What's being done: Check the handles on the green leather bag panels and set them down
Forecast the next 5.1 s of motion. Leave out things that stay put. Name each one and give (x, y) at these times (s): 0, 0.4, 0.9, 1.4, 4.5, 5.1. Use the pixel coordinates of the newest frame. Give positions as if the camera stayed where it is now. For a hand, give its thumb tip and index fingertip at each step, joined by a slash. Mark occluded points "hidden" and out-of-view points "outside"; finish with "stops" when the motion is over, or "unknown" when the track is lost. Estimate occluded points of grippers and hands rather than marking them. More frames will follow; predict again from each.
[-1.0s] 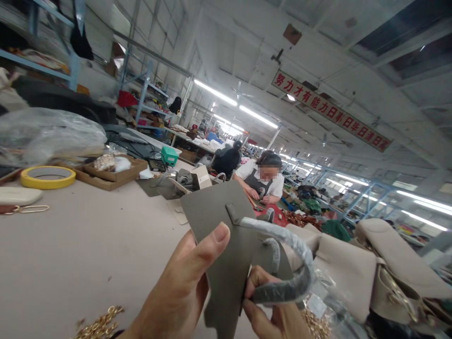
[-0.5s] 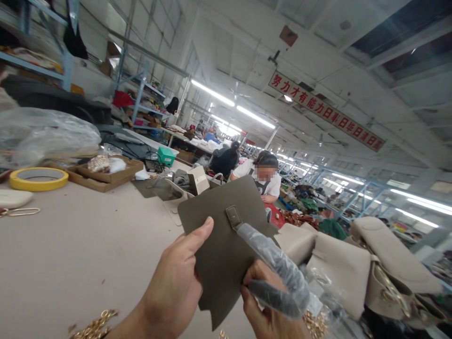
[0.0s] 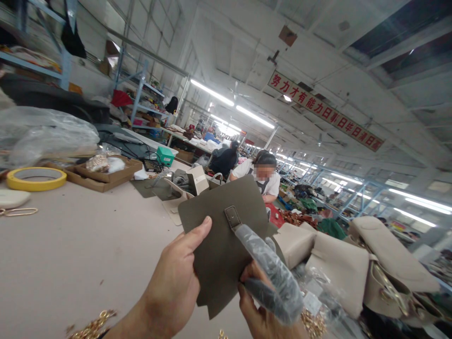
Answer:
green leather bag panel with plastic-wrapped handles: (227, 243) (226, 234) (229, 241) (240, 268) (243, 239) (224, 245)
left hand: (214, 225)/(216, 216) (226, 227)/(229, 222) (248, 258)/(259, 262) (242, 252)/(243, 246) (236, 252)/(233, 240) (213, 220)/(203, 209)
right hand: (246, 285)/(243, 283) (244, 278)/(244, 281) (249, 269)/(250, 269) (279, 256)/(283, 244) (248, 255)/(244, 255) (234, 260)/(229, 261)

